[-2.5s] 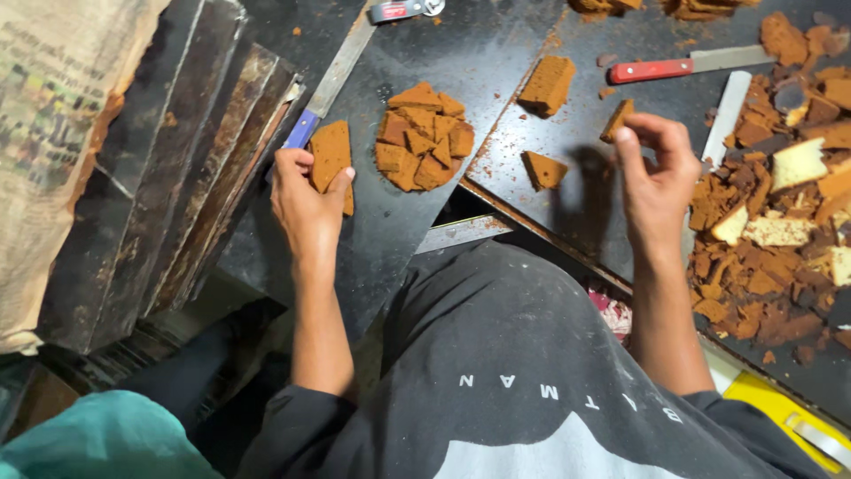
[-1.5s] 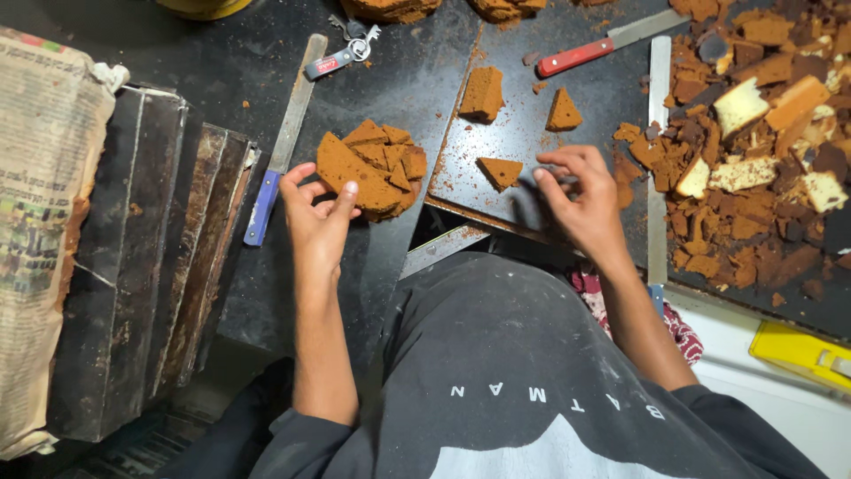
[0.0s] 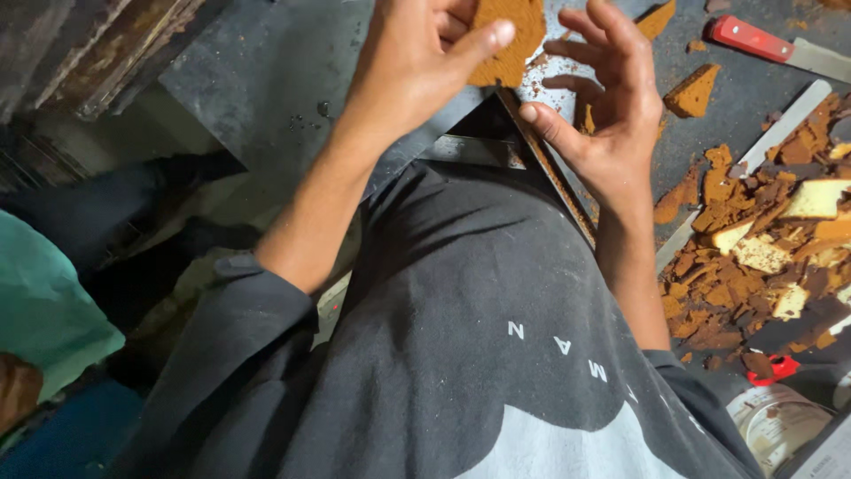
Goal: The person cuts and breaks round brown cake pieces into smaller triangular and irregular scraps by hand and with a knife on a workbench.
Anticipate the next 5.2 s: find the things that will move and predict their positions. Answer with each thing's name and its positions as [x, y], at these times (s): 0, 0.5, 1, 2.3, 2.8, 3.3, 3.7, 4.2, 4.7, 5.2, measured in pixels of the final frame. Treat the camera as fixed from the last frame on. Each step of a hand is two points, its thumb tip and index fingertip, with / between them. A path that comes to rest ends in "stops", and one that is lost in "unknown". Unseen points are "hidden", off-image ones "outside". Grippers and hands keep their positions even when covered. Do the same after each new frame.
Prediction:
rectangular cake piece: [507, 35] outside outside outside outside outside stops
left hand: [508, 27]/[506, 7] outside outside outside outside outside [417, 74]/outside [422, 78]/outside outside outside
right hand: [519, 116]/[599, 15] [652, 94]/[675, 75] [694, 154]/[703, 148] [552, 131]/[602, 87] [682, 123]/[723, 111] [675, 147]/[695, 139] [662, 127]/[682, 115] [649, 126]/[669, 112] [568, 144]/[613, 107] [577, 136]/[616, 105]

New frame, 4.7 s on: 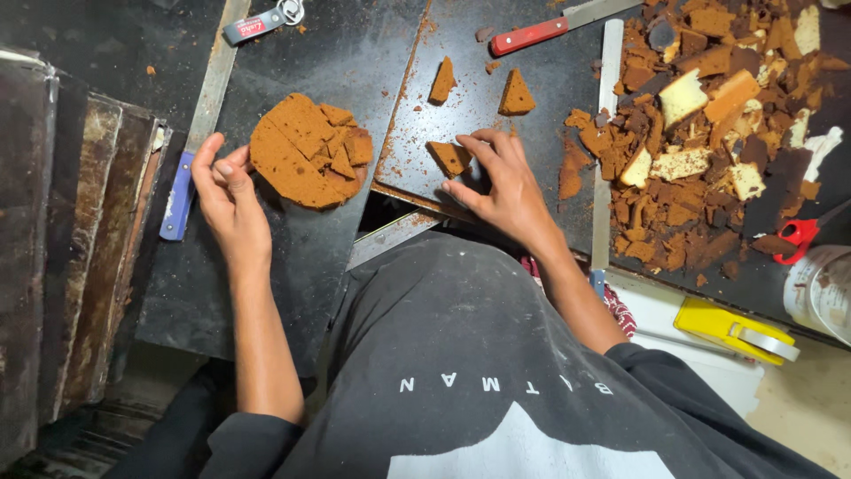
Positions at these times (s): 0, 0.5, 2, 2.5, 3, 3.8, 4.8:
large half-moon cake slice: [287, 168] [287, 168] [287, 168] [295, 171] [215, 216] [238, 211] [295, 183]
rectangular cake piece: [304, 124] [304, 124] [304, 124] [304, 124] [304, 124] [397, 54] [306, 135]
left hand: [227, 161]/[217, 137] [219, 165]/[237, 140] [240, 167]/[243, 149] [270, 156]/[263, 143] [163, 204]/[180, 175] [198, 201]/[201, 184] [263, 168]/[250, 154]
right hand: [451, 187]/[464, 139] [453, 177]/[466, 135] [498, 142]/[503, 125] [491, 137]/[493, 119] [432, 136]/[433, 118] [408, 72]/[427, 27] [352, 116]/[357, 85]

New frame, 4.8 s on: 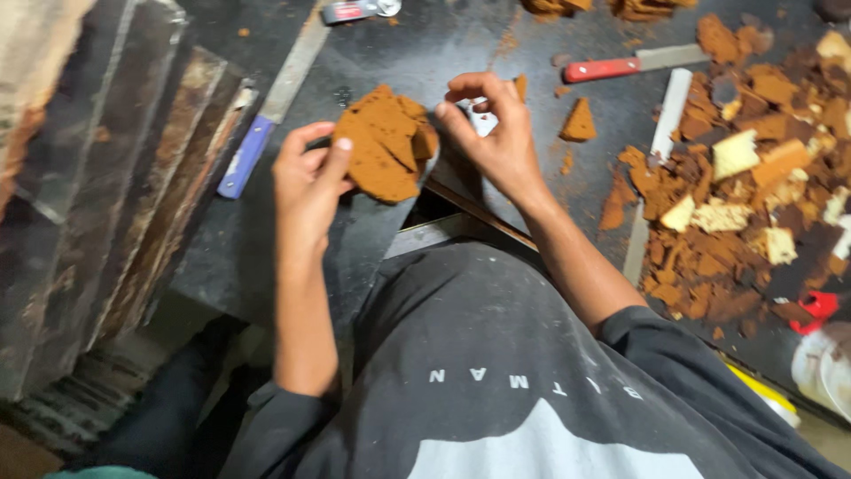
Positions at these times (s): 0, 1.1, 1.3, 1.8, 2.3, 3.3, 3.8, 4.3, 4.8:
triangular cake piece: [513, 170] [513, 170] [513, 170] [513, 170] [513, 170] [513, 170] [480, 171] [416, 161] [413, 160]
right hand: [441, 114]/[454, 87] [418, 184]/[411, 150] [436, 185]/[432, 145] [501, 194]/[521, 161] [420, 161]/[432, 76] [500, 199]/[518, 134] [465, 192]/[491, 136] [423, 181]/[433, 140] [413, 185]/[425, 135]

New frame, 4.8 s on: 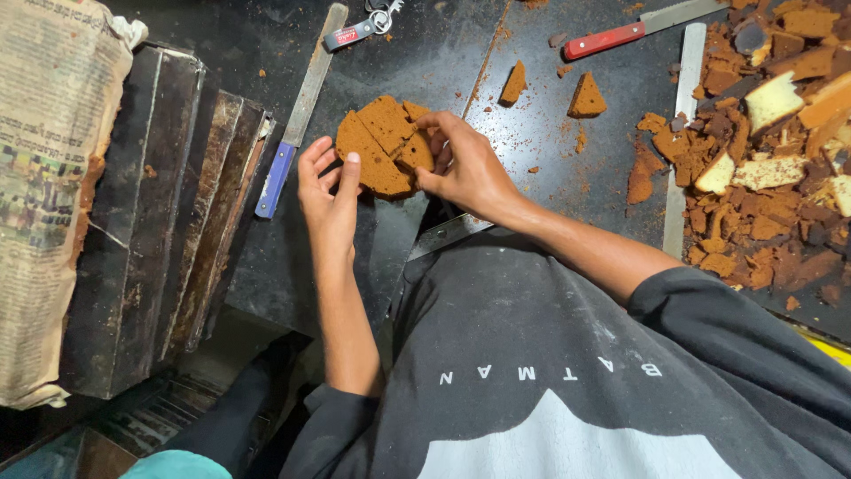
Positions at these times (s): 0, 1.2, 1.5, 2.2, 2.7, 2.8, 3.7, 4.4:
large half-moon cake slice: [368, 158] [373, 158] [372, 158] [379, 161] [375, 165] [375, 166] [392, 170] [376, 169]
triangular cake piece: [416, 153] [411, 143] [413, 143] [432, 116] [406, 127] [405, 126] [459, 139] [471, 148]
left hand: [354, 157]/[328, 138] [351, 152]/[325, 135] [355, 152]/[328, 135] [359, 158]/[330, 132] [349, 164]/[326, 134] [349, 164]/[328, 136] [404, 150]/[350, 75] [352, 128]/[311, 94]
right hand: [418, 176]/[421, 126] [434, 134]/[421, 103] [423, 167]/[410, 116] [435, 134]/[444, 92] [418, 142]/[422, 96] [420, 140]/[425, 95] [469, 152]/[476, 112] [468, 155]/[465, 144]

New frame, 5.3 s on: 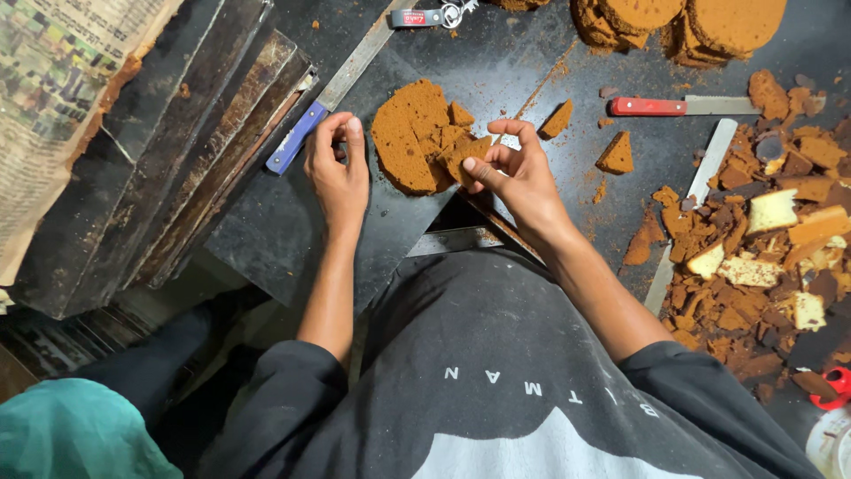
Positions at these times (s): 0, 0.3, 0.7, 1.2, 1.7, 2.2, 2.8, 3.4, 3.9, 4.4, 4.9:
triangular cake piece: [464, 157] [460, 160] [443, 163] [437, 161] [450, 167] stops
triangular cake piece: [616, 154] [616, 154] [616, 154] [616, 154] [616, 154] [592, 136] [458, 131] [459, 139] stops
small cake scrap: [460, 114] [460, 114] [460, 114] [460, 114] [460, 114] [460, 114] [460, 114] [460, 114] [460, 114] [491, 107] hidden
left hand: [356, 122]/[347, 117] [356, 122]/[347, 118] [358, 122]/[347, 118] [359, 122]/[348, 117] [356, 124]/[350, 122] [360, 117]/[355, 115] [356, 114]/[354, 111] [414, 102]/[401, 79] [458, 44]/[452, 24] [477, 100]/[473, 89] [477, 111]/[471, 101]
right hand: [470, 163]/[485, 131] [466, 163]/[467, 139] [448, 160]/[459, 144] [446, 158]/[448, 146] [628, 98]/[625, 93] [588, 146]/[606, 135] [466, 131]/[472, 106] [513, 107]/[513, 92] [621, 124]/[618, 119] [617, 131]/[615, 130] [620, 127]/[620, 125]

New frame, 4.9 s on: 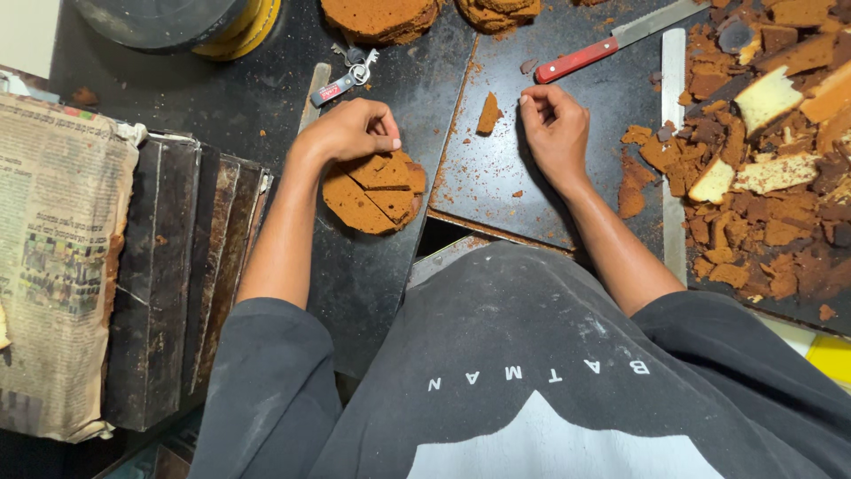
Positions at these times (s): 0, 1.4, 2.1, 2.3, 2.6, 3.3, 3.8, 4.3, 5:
large half-moon cake slice: [352, 202] [352, 202] [352, 202] [352, 202] [352, 202] [352, 202] [353, 208] [347, 193] [347, 115]
rectangular cake piece: [359, 168] [359, 168] [359, 168] [359, 168] [359, 168] [359, 168] [352, 168] [348, 157] [337, 73]
triangular cake piece: [391, 204] [391, 204] [391, 204] [391, 204] [391, 204] [391, 204] [386, 206] [380, 192] [375, 105]
triangular cake piece: [390, 174] [390, 174] [390, 174] [390, 174] [390, 174] [390, 174] [379, 186] [376, 172] [371, 81]
narrow cake wedge: [488, 113] [408, 134] [400, 136] [403, 136] [406, 131] [386, 146] [371, 149] [373, 140] [364, 55]
round stack of cake scraps: [375, 186] [375, 186] [375, 186] [375, 186] [375, 186] [375, 186] [369, 192] [371, 178] [359, 94]
left hand: [397, 147]/[391, 141] [313, 156]/[309, 147] [310, 184]/[310, 180] [302, 177]/[303, 169] [307, 151]/[323, 140] [310, 155]/[326, 144] [308, 207]/[304, 182] [330, 177]/[308, 168] [291, 102]/[290, 87]
right hand: [525, 97]/[527, 95] [402, 146]/[405, 129] [397, 138]/[392, 122] [400, 129]/[393, 117] [406, 125]/[392, 124] [380, 149]/[379, 145] [368, 152]/[361, 146] [368, 147]/[355, 134] [367, 27]/[343, 43]

